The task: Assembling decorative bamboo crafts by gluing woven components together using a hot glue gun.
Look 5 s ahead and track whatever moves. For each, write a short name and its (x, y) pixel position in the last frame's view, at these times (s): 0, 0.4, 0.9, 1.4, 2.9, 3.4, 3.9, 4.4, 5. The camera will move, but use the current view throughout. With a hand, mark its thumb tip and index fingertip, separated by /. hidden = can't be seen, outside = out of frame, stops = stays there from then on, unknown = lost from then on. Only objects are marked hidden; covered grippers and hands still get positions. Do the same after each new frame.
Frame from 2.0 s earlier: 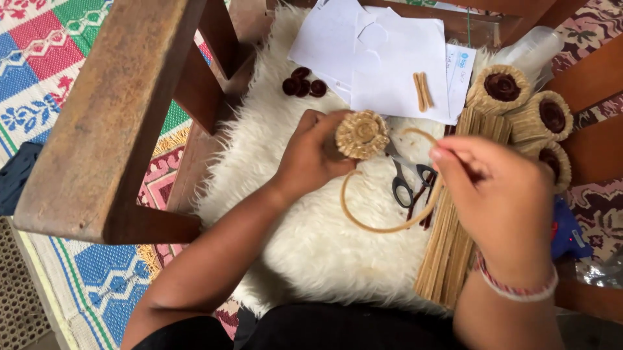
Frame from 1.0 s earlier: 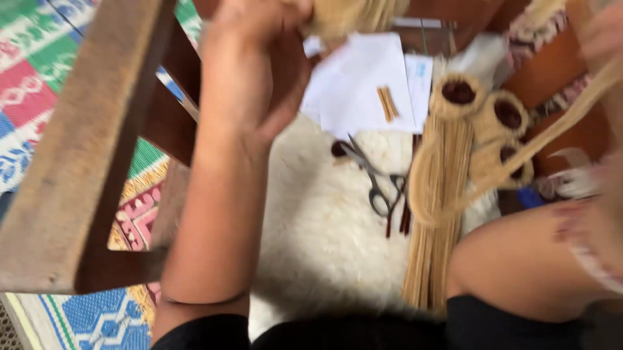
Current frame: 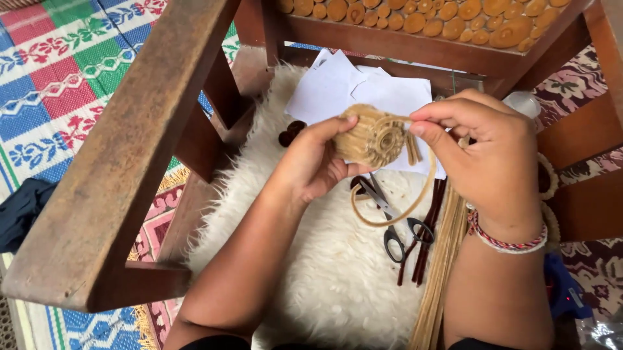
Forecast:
tan woven cup with coiled base: (370, 137) (366, 143) (370, 148) (368, 147) (370, 126) (381, 135) (377, 141) (369, 143) (357, 136)
thin tan fuzzy strip: (426, 190) (423, 192) (432, 202) (436, 203) (432, 187) (457, 201) (456, 206) (439, 205) (430, 176)
left hand: (356, 121)/(372, 115) (355, 128)/(372, 125) (365, 140)/(379, 132) (367, 146)/(377, 132) (340, 122)/(362, 119) (371, 161)/(381, 134) (361, 166)/(376, 140) (368, 151)/(373, 138) (322, 118)/(360, 111)
right hand: (414, 120)/(415, 117) (405, 124)/(396, 123) (406, 123)/(397, 124) (411, 123)/(392, 125) (412, 122)/(412, 112) (435, 110)/(429, 104) (421, 122)/(424, 108) (408, 132)/(412, 121) (412, 124)/(411, 120)

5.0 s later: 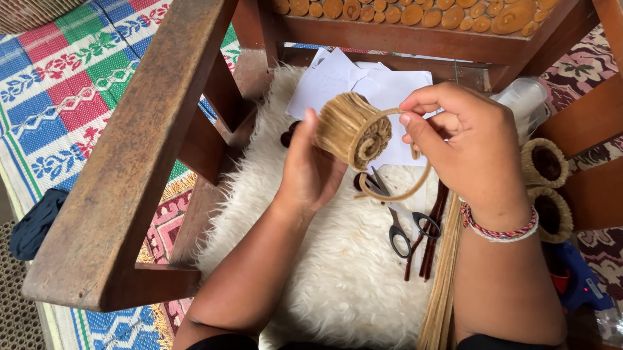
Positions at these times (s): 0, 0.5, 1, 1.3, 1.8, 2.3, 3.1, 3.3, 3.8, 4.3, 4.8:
tan woven cup with coiled base: (353, 130) (370, 130) (386, 144) (375, 147) (366, 140) (363, 136) (338, 123) (337, 122) stops
thin tan fuzzy strip: (427, 167) (445, 177) (427, 116) (426, 123) (426, 150) (421, 170) (398, 140) (391, 150) (377, 147) (368, 145) (363, 141)
left hand: (316, 114)/(356, 105) (345, 124)/(364, 120) (363, 153)/(381, 129) (356, 131)/(376, 125) (349, 125)/(366, 121) (353, 133)/(364, 118) (327, 125)/(335, 102) (323, 125)/(330, 101) (317, 125)/(327, 101) (315, 125)/(331, 100) (314, 122)/(333, 102)
right hand: (407, 116)/(405, 112) (421, 108)/(419, 103) (423, 110)/(416, 111) (412, 120)/(405, 117) (409, 122)/(405, 125) (403, 123)/(396, 120) (391, 130)/(389, 119) (386, 131)/(378, 120) (389, 146)/(370, 114) (376, 148)/(367, 118) (373, 141)/(367, 119)

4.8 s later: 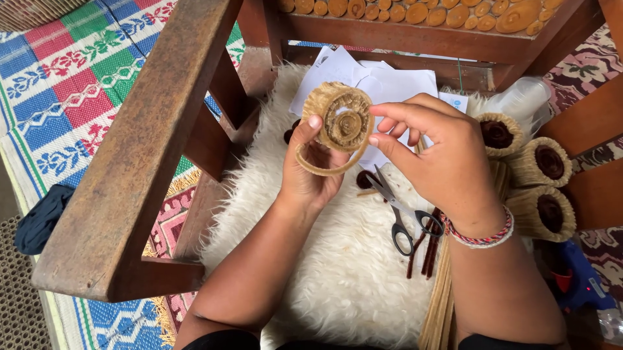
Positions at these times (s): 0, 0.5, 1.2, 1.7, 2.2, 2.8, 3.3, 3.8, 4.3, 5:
tan woven cup with coiled base: (337, 116) (344, 110) (353, 113) (393, 153) (381, 138) (373, 134) (372, 132) stops
thin tan fuzzy strip: (367, 136) (377, 104) (384, 107) (387, 132) (389, 117) (381, 120) (388, 116) (390, 114) (390, 112) (397, 115)
left hand: (318, 116)/(337, 98) (328, 136)/(343, 90) (353, 138)/(347, 91) (382, 168)/(395, 138) (378, 158)/(382, 121) (375, 151)/(376, 121) (370, 144)/(372, 117) (368, 142)/(372, 114) (369, 142)/(369, 113) (370, 147)/(369, 112)
right hand: (376, 136)/(371, 113) (383, 129)/(380, 104) (406, 128)/(391, 105) (402, 116)/(391, 105) (406, 106)/(401, 109) (402, 115)/(393, 120) (408, 118)/(388, 110) (411, 123)/(395, 112) (414, 116)/(401, 105) (418, 114)/(411, 108)

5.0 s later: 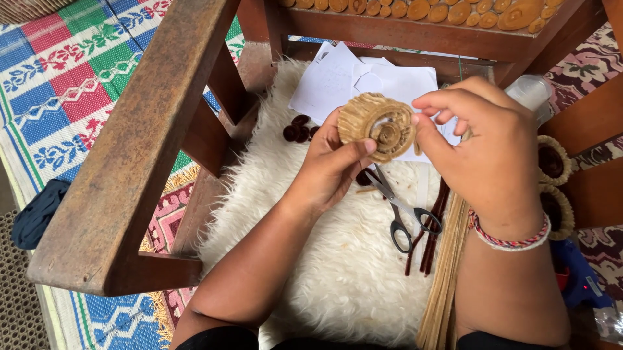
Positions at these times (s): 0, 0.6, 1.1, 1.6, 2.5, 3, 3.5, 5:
tan woven cup with coiled base: (376, 126) (379, 129) (379, 133) (370, 124) (370, 124) (370, 124) (366, 122) (370, 113)
thin tan fuzzy strip: (401, 112) (402, 116) (391, 124) (380, 122) (378, 123) (379, 123) (381, 111) hidden
left hand: (373, 144)/(372, 109) (371, 148)/(373, 108) (371, 141)/(377, 114) (359, 133)/(364, 112) (361, 135)/(362, 113) (365, 139)/(361, 110) (351, 130)/(358, 104) (354, 112)/(360, 110)
right hand: (423, 112)/(416, 104) (416, 113)/(410, 111) (401, 114)/(396, 109) (383, 140)/(385, 134) (386, 134)/(385, 127) (385, 128)/(394, 133) (406, 130)/(391, 124) (601, 183)/(608, 162)

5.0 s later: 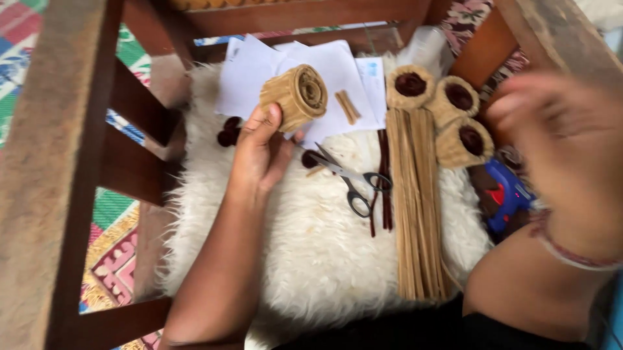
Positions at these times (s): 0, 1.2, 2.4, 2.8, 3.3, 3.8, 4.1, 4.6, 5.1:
tan woven cup with coiled base: (294, 96) hidden (325, 135) stops
thin tan fuzzy strip: hidden (437, 214) (409, 178) (414, 183) (424, 192) (388, 123) (416, 179) (380, 178) (427, 130)
left hand: (278, 100)/(284, 97) (319, 130)/(331, 123) (431, 183)/(433, 167) (419, 158)/(454, 143) (411, 172)/(417, 188) (345, 102)/(349, 116) (385, 159)/(393, 163) (357, 142)/(366, 142) (237, 89)/(240, 130)
right hand: (502, 103)/(503, 84) (435, 179)/(426, 183) (434, 179)/(406, 161) (412, 189)/(404, 180) (433, 202)/(424, 215) outside (431, 197)/(435, 159) (385, 148)/(381, 152) (417, 48)/(410, 46)

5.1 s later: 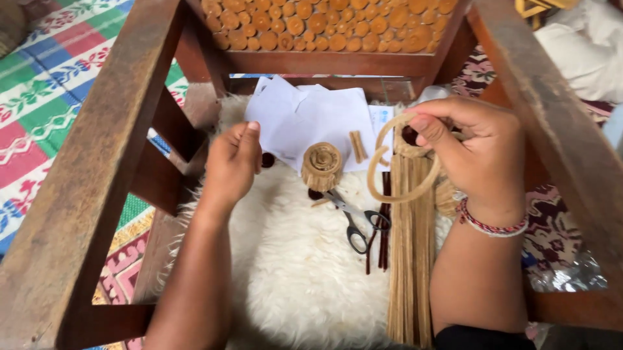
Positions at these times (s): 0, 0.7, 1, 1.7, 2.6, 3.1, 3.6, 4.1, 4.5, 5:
tan woven cup with coiled base: (322, 165) (322, 165) (299, 145) (304, 159) (290, 152) (298, 162) (292, 150) (286, 151) (298, 140) (298, 148)
thin tan fuzzy strip: (419, 185) (401, 119) (419, 97) (381, 131) (344, 139) (340, 186) (335, 197) (363, 216) (347, 205) (345, 193)
left hand: (260, 126)/(257, 161) (324, 190)/(319, 153) (313, 170)/(291, 133) (286, 141)/(290, 148) (307, 157)/(303, 157) (281, 175)/(277, 137) (297, 178)/(284, 140) (261, 133)/(263, 142) (283, 155)/(285, 127) (276, 146)/(290, 138)
right hand: (414, 115)/(410, 112) (445, 93)/(437, 97) (428, 95)/(424, 106) (380, 119)/(372, 119) (351, 138)/(350, 137) (369, 148)/(353, 147) (366, 139)/(346, 136) (352, 164)/(341, 167) (336, 144)/(335, 145) (347, 146)/(344, 145)

